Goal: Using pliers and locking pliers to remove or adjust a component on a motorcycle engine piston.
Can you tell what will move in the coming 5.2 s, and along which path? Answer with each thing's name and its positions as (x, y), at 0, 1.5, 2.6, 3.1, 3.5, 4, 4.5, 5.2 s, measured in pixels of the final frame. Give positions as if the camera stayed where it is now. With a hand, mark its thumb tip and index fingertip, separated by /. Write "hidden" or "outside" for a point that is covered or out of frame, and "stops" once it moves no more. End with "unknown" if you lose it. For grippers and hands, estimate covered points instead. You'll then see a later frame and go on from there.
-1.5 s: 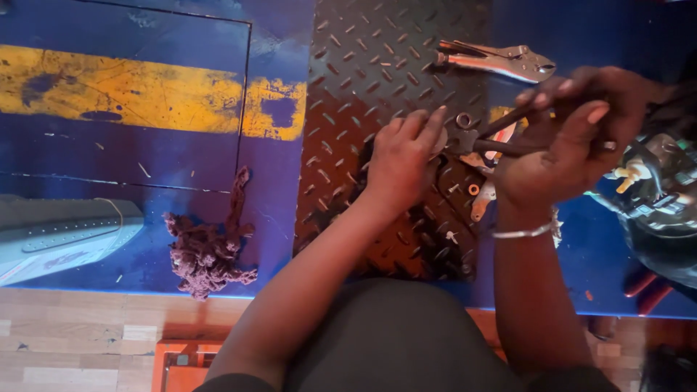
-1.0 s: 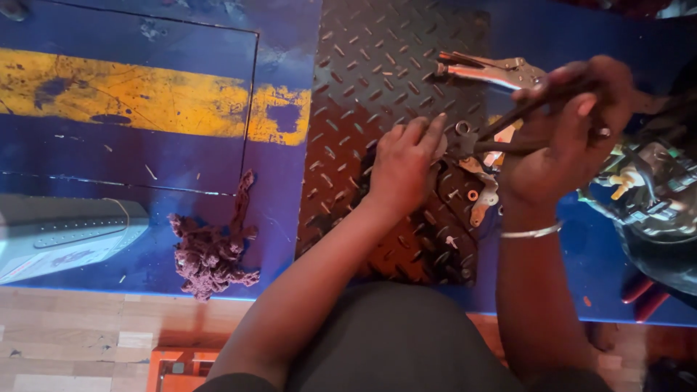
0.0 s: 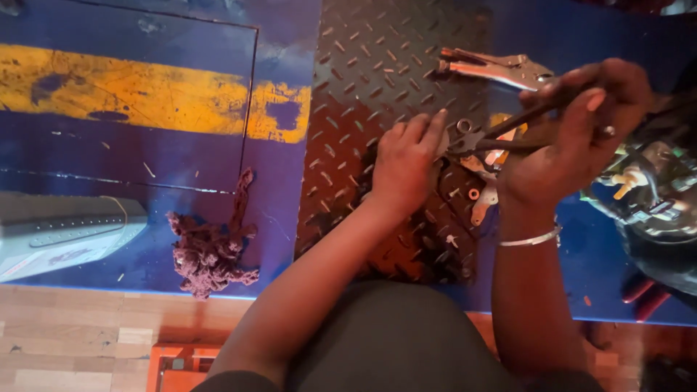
combination pliers with dark handles: (505, 133) (496, 140) (532, 192) (534, 187) (534, 187) (534, 187) (534, 187) (533, 211)
cylindrical metal engine part: (441, 144) (441, 143) (436, 149) (433, 146) (432, 146) (434, 147) (433, 148) (430, 153)
left hand: (431, 154)/(443, 111) (429, 154)/(441, 110) (429, 158)/(454, 121) (427, 160)/(449, 117) (426, 160)/(451, 117) (430, 160)/(452, 117) (433, 162)/(453, 119) (419, 167)/(453, 128)
right hand: (590, 98)/(598, 78) (576, 100)/(586, 104) (584, 151)/(600, 141) (440, 161)/(448, 155) (439, 162)/(442, 151) (441, 164)/(445, 161) (441, 165)/(442, 151) (542, 225)/(536, 194)

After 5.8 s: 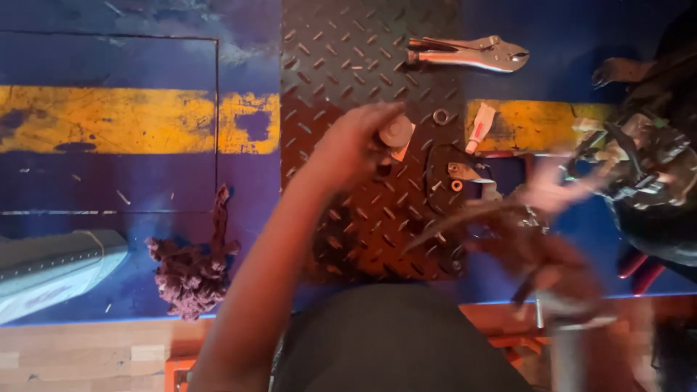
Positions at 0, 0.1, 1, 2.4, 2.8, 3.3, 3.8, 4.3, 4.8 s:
combination pliers with dark handles: (501, 216) (457, 194) (393, 188) (392, 192) (390, 192) (398, 191) (394, 192) (421, 192) (396, 194)
cylindrical metal engine part: (395, 134) (401, 125) (393, 114) (397, 115) stops
left hand: (384, 157)/(398, 100) (386, 155)/(406, 96) (389, 136)/(377, 88) (386, 137)/(380, 90) (383, 137)/(381, 89) (385, 140)/(383, 89) (379, 136)/(381, 88) (392, 146)/(385, 91) (385, 136)/(382, 87)
right hand: (541, 280)/(512, 224) (474, 281)/(453, 198) (408, 250)/(388, 217) (397, 246)/(384, 223) (389, 247)/(380, 221) (411, 240)/(403, 227) (404, 240)/(388, 222) (445, 230)/(432, 218) (401, 241)/(390, 225)

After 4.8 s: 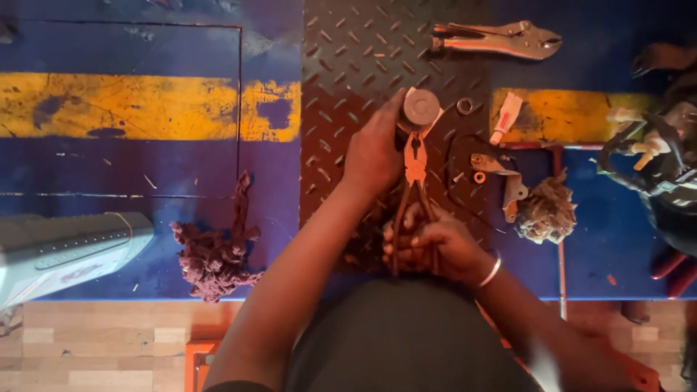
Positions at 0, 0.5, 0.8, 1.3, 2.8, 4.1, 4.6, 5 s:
combination pliers with dark handles: (415, 194) (413, 191) (413, 192) (438, 187) (401, 193) (418, 183) (403, 189) (418, 190)
left hand: (405, 136)/(403, 87) (410, 135)/(402, 87) (412, 135)/(404, 88) (416, 145)/(406, 87) (407, 130)/(400, 86) (413, 133)/(409, 81) stops
right hand: (420, 242)/(409, 225) (412, 244)/(406, 225) (408, 242)/(407, 222) (461, 236)/(449, 223) (395, 243)/(387, 223) (429, 228)/(413, 211) (397, 236)/(391, 220) (411, 239)/(409, 226)

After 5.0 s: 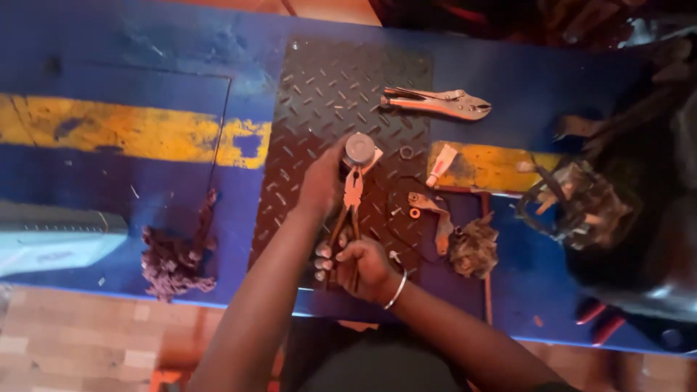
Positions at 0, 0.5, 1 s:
combination pliers with dark handles: (350, 213) (373, 218) (354, 218)
right hand: (341, 255)/(340, 244) (386, 257)/(371, 242) (359, 262)/(356, 247)

